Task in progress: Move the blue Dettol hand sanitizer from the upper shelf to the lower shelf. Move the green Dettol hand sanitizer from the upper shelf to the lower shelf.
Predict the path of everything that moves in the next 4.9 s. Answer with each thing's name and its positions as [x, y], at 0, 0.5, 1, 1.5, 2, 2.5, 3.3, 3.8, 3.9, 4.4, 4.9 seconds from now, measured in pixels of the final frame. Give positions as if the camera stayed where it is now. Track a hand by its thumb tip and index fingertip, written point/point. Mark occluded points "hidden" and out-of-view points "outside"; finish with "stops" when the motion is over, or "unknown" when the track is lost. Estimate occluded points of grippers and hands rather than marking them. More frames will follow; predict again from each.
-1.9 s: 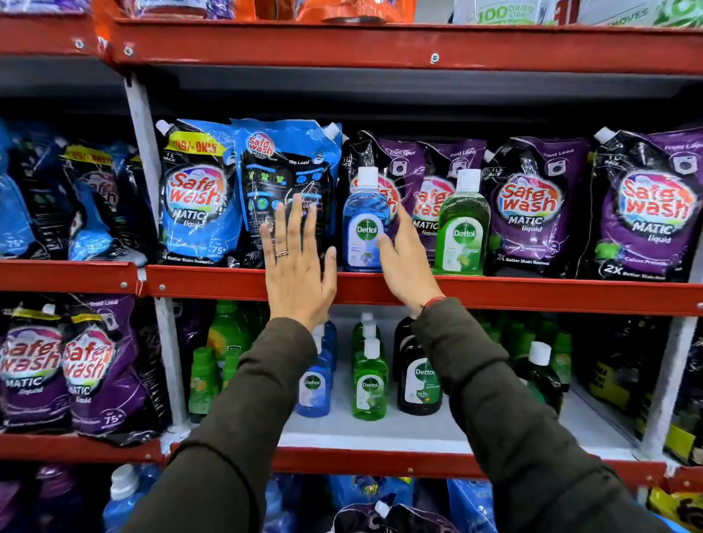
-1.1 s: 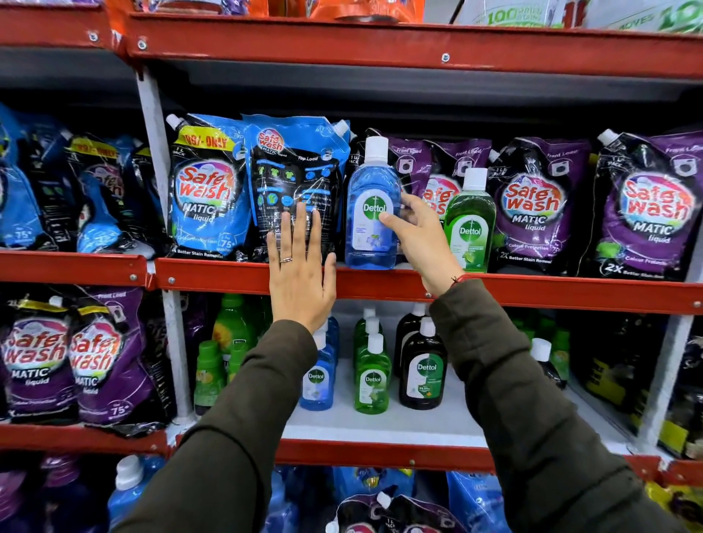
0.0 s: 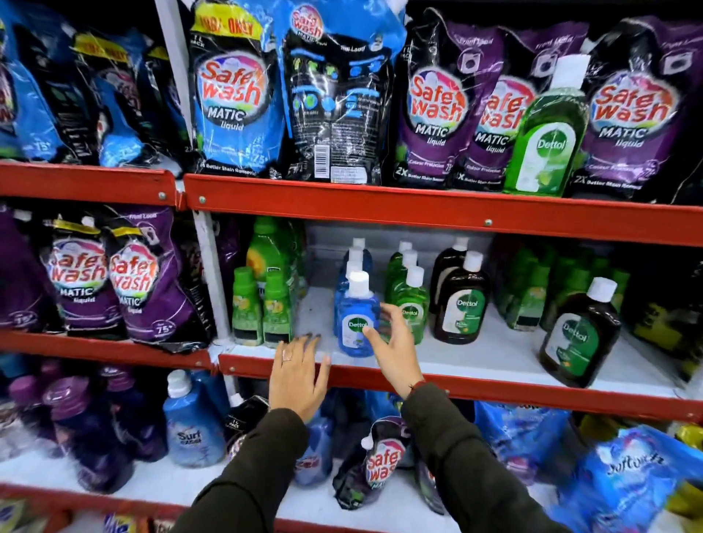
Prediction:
green Dettol bottle: [547, 137] [547, 137] [547, 137] [547, 137] [547, 137] [545, 138] [533, 153] [462, 281] [452, 303] [420, 325] [415, 328]
left hand: [324, 359]/[315, 344] [326, 360]/[316, 342] [327, 357]/[312, 335] [396, 314]/[381, 276] [457, 211]/[436, 161] [454, 213]/[437, 168] [440, 241]/[423, 188] [404, 324]/[397, 285] [398, 340]/[394, 302] [397, 379]/[391, 364] [400, 383]/[390, 367]
right hand: [368, 329]/[374, 309] [358, 332]/[366, 313] [368, 335]/[378, 314] [449, 303]/[458, 276] [557, 173]/[583, 140] [557, 144]/[555, 134] [553, 151]/[559, 134] [478, 287]/[484, 267] [464, 310]/[473, 289] [430, 332]/[439, 315] [423, 331]/[431, 315]

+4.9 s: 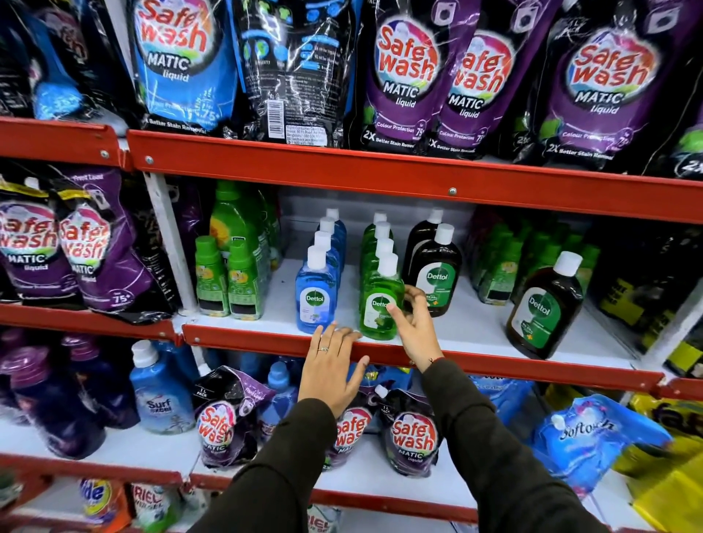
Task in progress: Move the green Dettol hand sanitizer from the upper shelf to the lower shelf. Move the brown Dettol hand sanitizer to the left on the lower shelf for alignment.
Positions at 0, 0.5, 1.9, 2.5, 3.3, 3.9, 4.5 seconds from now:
brown Dettol bottle: [546, 309] [546, 309] [450, 298] stops
left hand: [364, 355]/[357, 339] [363, 355]/[355, 342] [375, 358]/[355, 340] [376, 353]/[359, 332] [451, 312]/[419, 286] [429, 324]/[416, 300] [372, 297]/[363, 281]
right hand: [389, 304]/[398, 288] [435, 301]/[451, 280] [459, 308]/[466, 289] [457, 308]/[459, 283] [471, 305]/[467, 292] [466, 314]/[484, 296] [401, 306]/[401, 297]

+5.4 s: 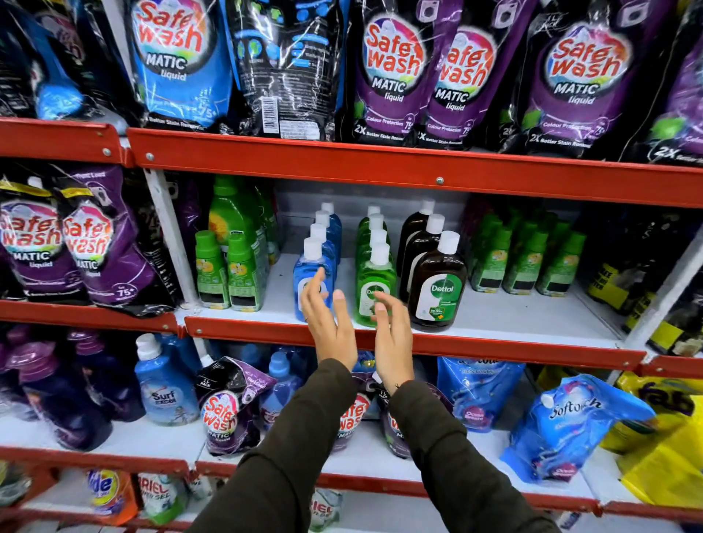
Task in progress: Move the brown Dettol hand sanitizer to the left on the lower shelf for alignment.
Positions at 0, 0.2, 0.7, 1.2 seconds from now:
left hand: [337, 291]/[324, 272] [301, 277]/[283, 263] [304, 272]/[302, 275] [294, 275]/[277, 265]
right hand: [379, 306]/[373, 295] [342, 301]/[342, 287] [315, 294]/[327, 283] [334, 302]/[339, 282]

